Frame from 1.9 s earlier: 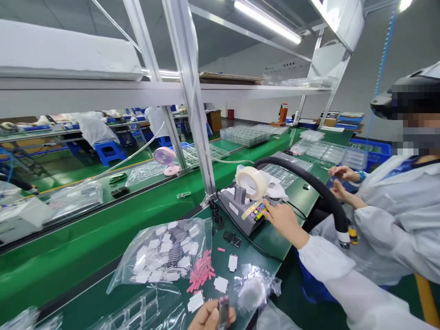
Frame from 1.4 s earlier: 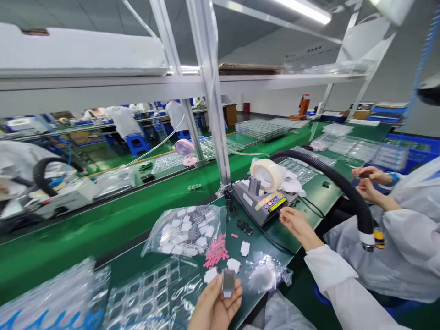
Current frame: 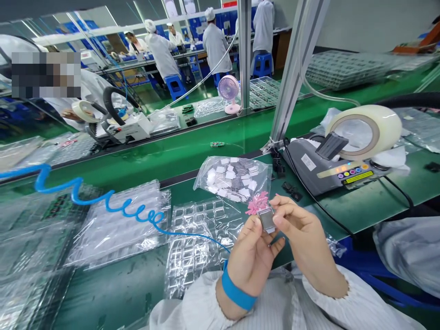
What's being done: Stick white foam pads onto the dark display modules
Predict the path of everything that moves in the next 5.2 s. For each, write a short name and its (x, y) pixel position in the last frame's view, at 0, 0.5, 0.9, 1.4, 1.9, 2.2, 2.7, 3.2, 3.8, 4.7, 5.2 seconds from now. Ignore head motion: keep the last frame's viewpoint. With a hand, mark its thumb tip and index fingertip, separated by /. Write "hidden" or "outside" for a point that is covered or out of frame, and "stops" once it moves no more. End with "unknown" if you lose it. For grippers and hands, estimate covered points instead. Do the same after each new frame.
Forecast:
dark display module with white backing: (267, 221) (270, 224) (284, 247) (298, 238) (285, 238) (278, 238) (278, 238) (278, 238) (278, 238) hidden hidden
clear plastic display frame: hidden hidden hidden hidden hidden hidden hidden hidden (249, 223) (388, 225) (424, 245)
left hand: (258, 217)/(266, 219) (265, 223)/(271, 230) (285, 251)/(285, 253) (296, 244)/(301, 242) (288, 244)/(303, 247) (263, 247)/(272, 236) (199, 239)/(199, 222) (197, 238)/(193, 220) (250, 219)/(246, 210) (389, 214)/(395, 220) outside
right hand: (272, 217)/(276, 222) (276, 223)/(282, 214) (291, 251)/(286, 252) (313, 237)/(305, 236) (312, 239)/(306, 240) (291, 237)/(286, 239) (208, 221)/(211, 219) (215, 219)/(214, 224) (284, 193)/(282, 194) (432, 252)/(407, 241) unknown

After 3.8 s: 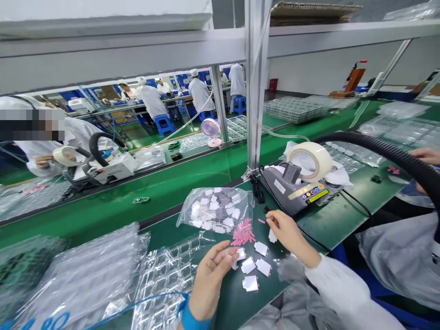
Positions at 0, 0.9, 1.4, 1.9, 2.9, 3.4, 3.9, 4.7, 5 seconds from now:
dark display panel: hidden (388, 265) hidden hidden (261, 268) (252, 265) (243, 261) (268, 271) (267, 276)
clear plastic display frame: (232, 258) (354, 239) (376, 253) (417, 278) (261, 302) (250, 299) (240, 296) (268, 299) (249, 303)
left hand: (231, 253)/(229, 243) (351, 227)/(358, 232) outside outside/(418, 268) (257, 315)/(274, 293) unknown
right hand: (265, 220)/(263, 221) (396, 259)/(378, 251) unknown

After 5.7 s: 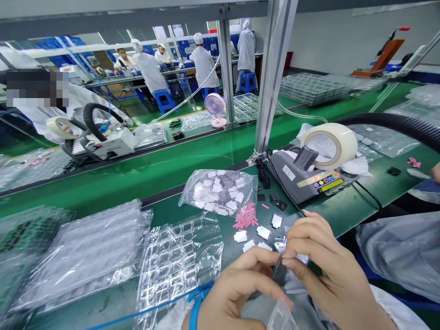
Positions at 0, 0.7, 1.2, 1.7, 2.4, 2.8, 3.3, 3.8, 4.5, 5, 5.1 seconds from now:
dark display panel: (279, 271) (277, 257) (283, 256) (280, 262) (261, 271) (252, 258) (255, 265) (265, 265) (261, 264) (249, 256) (245, 258)
clear plastic display frame: (280, 317) (276, 297) (267, 278) (267, 285) (260, 273) hidden hidden hidden hidden hidden hidden
pink connector strip: (265, 206) (265, 206) (265, 206) (265, 206) (265, 206) (265, 206) (264, 219) (262, 247) (257, 248) (246, 244) (241, 247)
left hand: outside/(296, 309) (274, 307)/(289, 281) (256, 270)/(281, 271) (256, 276)/(281, 276) (255, 267)/(270, 255) (243, 254)/(258, 244) (247, 258)/(262, 248) (260, 254)/(276, 259) (260, 253)/(274, 264) (240, 248)/(255, 245) (236, 249)/(251, 244)
right hand: (287, 254)/(290, 265) (291, 253)/(288, 265) (301, 249)/(300, 244) (288, 268)/(287, 252) (273, 278)/(261, 258) (265, 207)/(268, 207) (265, 205)/(270, 205) (272, 246)/(272, 254) (267, 244)/(267, 255) (255, 199)/(257, 200) (248, 198)/(250, 194)

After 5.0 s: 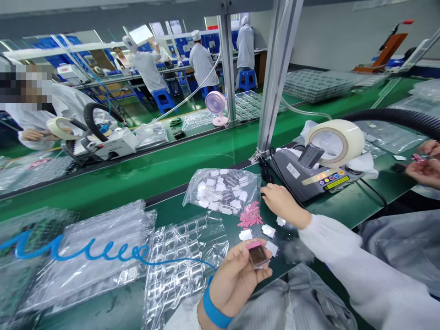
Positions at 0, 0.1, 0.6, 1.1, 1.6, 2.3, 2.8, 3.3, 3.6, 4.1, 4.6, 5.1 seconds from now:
dark display panel: (258, 256) (253, 258) (244, 256) (268, 266) (286, 264) (289, 260) (297, 272) (292, 266) (282, 257) (281, 263) (280, 270) (277, 278)
pink connector strip: (254, 244) (249, 247) (239, 244) (266, 253) (283, 251) (288, 247) (294, 257) (287, 252) (280, 244) (281, 251) hidden hidden
white foam pad: hidden hidden hidden (283, 243) (287, 249) (301, 248) (300, 248) (298, 249) (297, 249) (305, 232) (279, 275) (280, 275)
left hand: (249, 248)/(263, 245) (244, 249)/(259, 244) (235, 248)/(249, 243) (257, 254)/(278, 251) (278, 256)/(289, 247) (280, 250)/(295, 248) (293, 261)/(304, 267) (286, 256)/(298, 259) (275, 250)/(293, 251) (274, 251)/(294, 258) (277, 259)/(287, 267) (273, 259)/(292, 279)
right hand: (260, 198)/(261, 199) (252, 197)/(254, 193) (252, 198)/(252, 192) (290, 262)/(284, 243) (293, 243)/(278, 236) (308, 234)/(307, 238) (286, 260)/(289, 267) (285, 248)/(288, 261) (301, 232)/(287, 229) (309, 240)/(298, 224) (288, 279)/(281, 282) (292, 291)/(281, 298)

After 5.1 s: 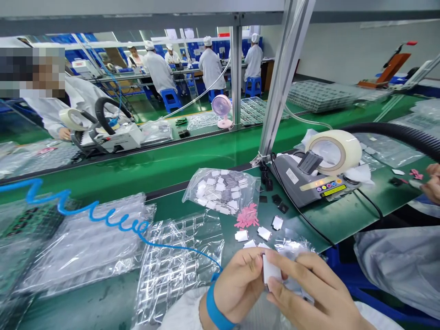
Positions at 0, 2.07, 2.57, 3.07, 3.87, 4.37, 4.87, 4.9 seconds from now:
dark display panel: (269, 272) hidden (263, 245) (255, 240) (260, 242) (267, 258) (224, 230) (223, 225)
white foam pad: (272, 270) hidden (268, 256) (257, 250) (258, 253) hidden hidden hidden
right hand: (283, 285)/(272, 291) (336, 206)/(333, 214) (313, 280)/(311, 277) (284, 244)/(284, 232) (268, 234)/(271, 246) (250, 265)/(260, 256) (234, 241)/(236, 248) (230, 237)/(232, 244)

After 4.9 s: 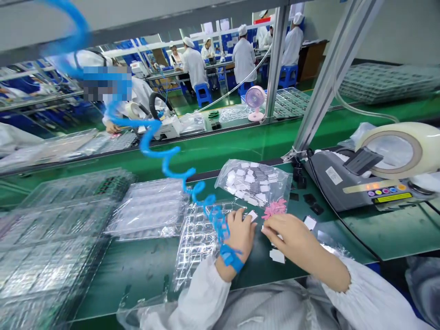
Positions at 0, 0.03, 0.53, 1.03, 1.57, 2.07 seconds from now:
clear plastic display frame: hidden hidden hidden (267, 225) (279, 221) (437, 236)
left hand: (253, 221)/(255, 219) (249, 221)/(251, 219) (210, 224)/(212, 217) (273, 227)/(267, 213) (274, 207)/(282, 212) (431, 212)/outside
right hand: (264, 227)/(266, 234) (260, 222)/(262, 230) (222, 203)/(224, 199) (273, 233)/(266, 231) (289, 188)/(290, 183) outside

